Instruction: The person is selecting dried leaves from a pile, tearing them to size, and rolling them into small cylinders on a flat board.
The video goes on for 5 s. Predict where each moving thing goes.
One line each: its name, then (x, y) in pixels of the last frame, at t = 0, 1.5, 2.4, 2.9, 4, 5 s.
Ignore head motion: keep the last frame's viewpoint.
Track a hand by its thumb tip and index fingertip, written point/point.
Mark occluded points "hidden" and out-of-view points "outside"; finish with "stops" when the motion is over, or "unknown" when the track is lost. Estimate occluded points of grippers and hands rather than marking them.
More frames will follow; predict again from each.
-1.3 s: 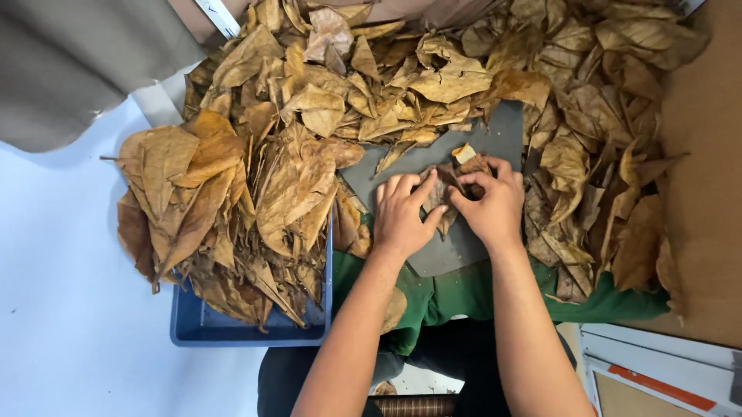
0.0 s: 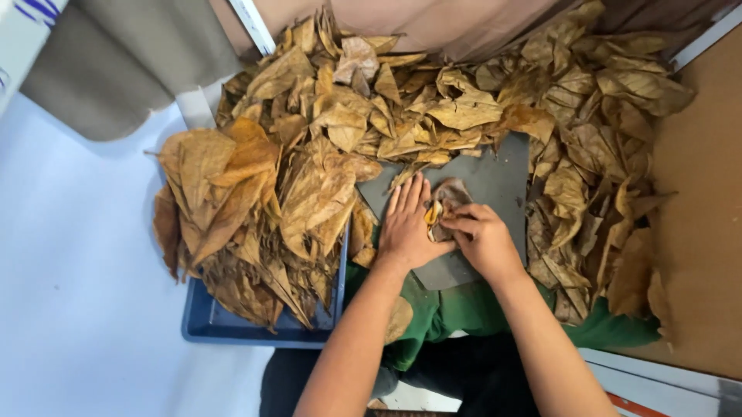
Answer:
crumpled brown wiping rag with orange tag: (445, 218) (458, 170) (453, 239) (454, 184) (494, 210) (516, 204)
left hand: (457, 248)/(427, 183) (461, 243)/(430, 182) (449, 239)/(430, 183) (460, 243)/(427, 182) (459, 240)/(455, 210) (465, 220)/(473, 205)
right hand: (455, 231)/(442, 222) (453, 170)/(452, 160) (459, 243)/(452, 235) (458, 186)/(457, 180) (498, 202)/(504, 196) (522, 196)/(530, 189)

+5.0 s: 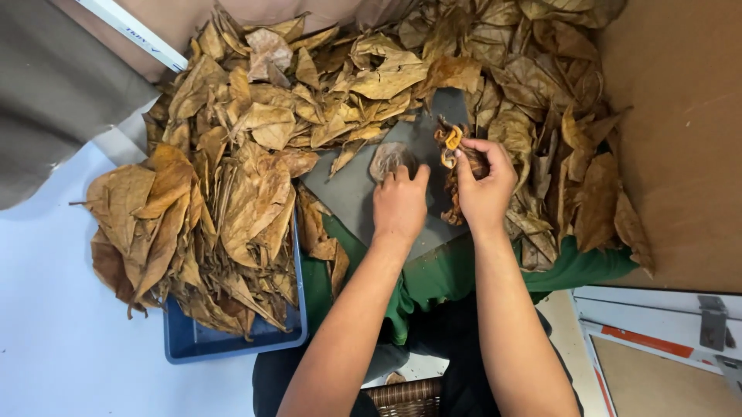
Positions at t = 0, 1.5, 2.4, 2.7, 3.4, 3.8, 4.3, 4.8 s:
crumpled brown wiping rag with orange tag: (456, 162) (404, 141) (403, 210) (397, 136) (393, 147) (402, 169) (398, 207) (392, 156)
small oval dried leaf: (392, 166) (398, 185) (397, 176) (396, 184) (397, 187) (393, 184) (394, 169) (395, 184)
left hand: (417, 189)/(423, 172) (416, 215)/(375, 165) (411, 218)/(374, 162) (415, 213)/(375, 161) (416, 215)/(376, 162) (415, 213)/(373, 158) (409, 212)/(369, 156) (415, 209)/(370, 158)
right hand: (461, 153)/(465, 143) (402, 141)/(398, 132) (413, 212)/(404, 203) (401, 140)/(392, 130) (398, 147)/(391, 136) (409, 171)/(403, 169) (401, 206)/(395, 203) (392, 154)/(389, 151)

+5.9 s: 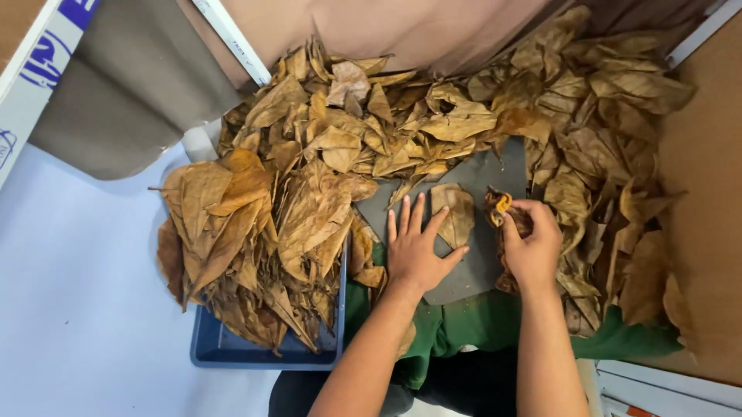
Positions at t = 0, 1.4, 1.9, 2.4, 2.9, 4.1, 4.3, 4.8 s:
crumpled brown wiping rag with orange tag: (506, 220) (494, 213) (496, 211) (494, 209) stops
small oval dried leaf: (453, 214) (207, 181) (204, 200) stops
long glossy brown dried leaf: hidden hidden hidden hidden hidden (403, 45) (393, 47) (396, 82)
left hand: (468, 247)/(448, 207) (183, 191)/(186, 166) (160, 173)/(168, 175) (363, 130)/(367, 128) (392, 133)/(377, 122) (362, 60)/(361, 62) (356, 67)/(351, 70) (382, 97)/(368, 77)
right hand: (506, 215)/(513, 204) (495, 205)/(501, 197) stops

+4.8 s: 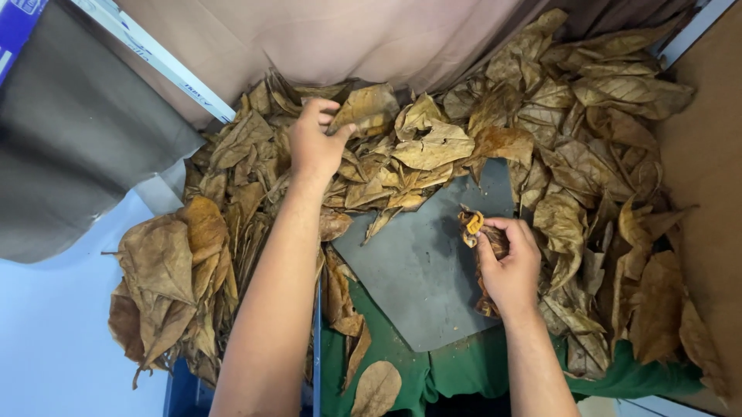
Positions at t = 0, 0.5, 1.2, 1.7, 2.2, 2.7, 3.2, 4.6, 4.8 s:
crumpled brown wiping rag with orange tag: (483, 236) (487, 236) (485, 243) (484, 244) (483, 245) (481, 245) (480, 247) (458, 261) (459, 273)
long glossy brown dried leaf: (366, 110) (371, 100) (451, 250) (453, 256) (453, 266) (450, 261) (449, 260) (446, 249) (445, 253)
left hand: (353, 127)/(336, 108) (367, 151)/(373, 148) (457, 287)/(447, 267) (455, 255)/(434, 234) (441, 254)/(424, 241) (433, 248)/(419, 227) (427, 250)/(420, 227) (422, 256)/(420, 228) (421, 270)/(417, 231)
right hand: (482, 234)/(487, 224) (486, 234)/(491, 223) (476, 253)/(491, 231) (476, 254)/(486, 231) (476, 253)/(486, 232) (476, 256)/(484, 232) (475, 256)/(484, 233) (451, 266)/(457, 255) (460, 281)/(458, 267)

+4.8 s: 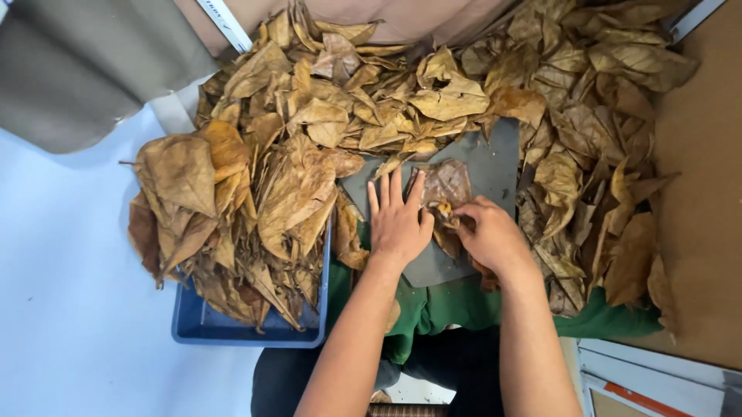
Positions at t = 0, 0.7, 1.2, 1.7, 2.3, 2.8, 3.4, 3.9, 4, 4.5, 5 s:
crumpled brown wiping rag with orange tag: (456, 218) (468, 240) (432, 192) (429, 235) (440, 197) (439, 149) (438, 154) (438, 221) (438, 177) (438, 245) (441, 182)
long glossy brown dried leaf: (446, 197) (443, 203) (426, 212) (440, 201) (434, 214) (436, 211) (438, 213) (439, 199) (437, 214) (443, 203) (438, 219)
left hand: (424, 209)/(422, 174) (441, 229)/(418, 174) (449, 247)/(407, 176) (450, 255)/(415, 185) (455, 259)/(405, 183) (453, 256)/(408, 183) (454, 259)/(411, 182) stops
right hand: (457, 225)/(455, 213) (461, 237)/(454, 223) (433, 195)/(426, 192) (436, 235)/(425, 227) (448, 201)/(440, 198) (446, 158)/(441, 149) (439, 164)/(443, 159) (442, 222)/(435, 217) (444, 182)/(440, 175) (448, 250)/(439, 245) (447, 186)/(441, 182)

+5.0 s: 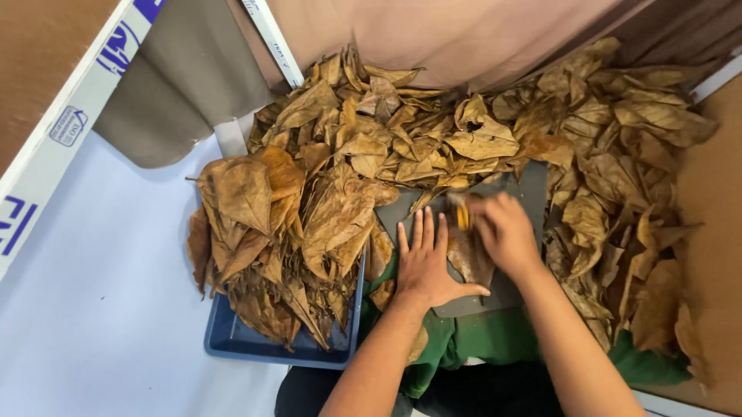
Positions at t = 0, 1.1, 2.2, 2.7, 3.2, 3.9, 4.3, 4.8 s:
crumpled brown wiping rag with orange tag: (470, 215) (512, 229) (558, 235) (533, 235) (455, 265) (469, 196) (465, 230) (465, 270)
long glossy brown dried leaf: (468, 250) (473, 239) (499, 219) (473, 244) (468, 227) (472, 243) (467, 236) (473, 224)
left hand: (488, 292)/(445, 215) (489, 292)/(443, 213) (501, 254)/(521, 224) (465, 264)/(459, 250) (458, 274)/(435, 224) (485, 272)/(454, 222) (490, 279)/(446, 223) (486, 283)/(445, 218)
right hand: (475, 220)/(470, 216) (516, 236)/(514, 223) (565, 231)/(569, 219) (534, 229)/(536, 219) (460, 272)/(454, 256) (479, 199)/(470, 194) (472, 227)/(465, 224) (472, 272)/(461, 261)

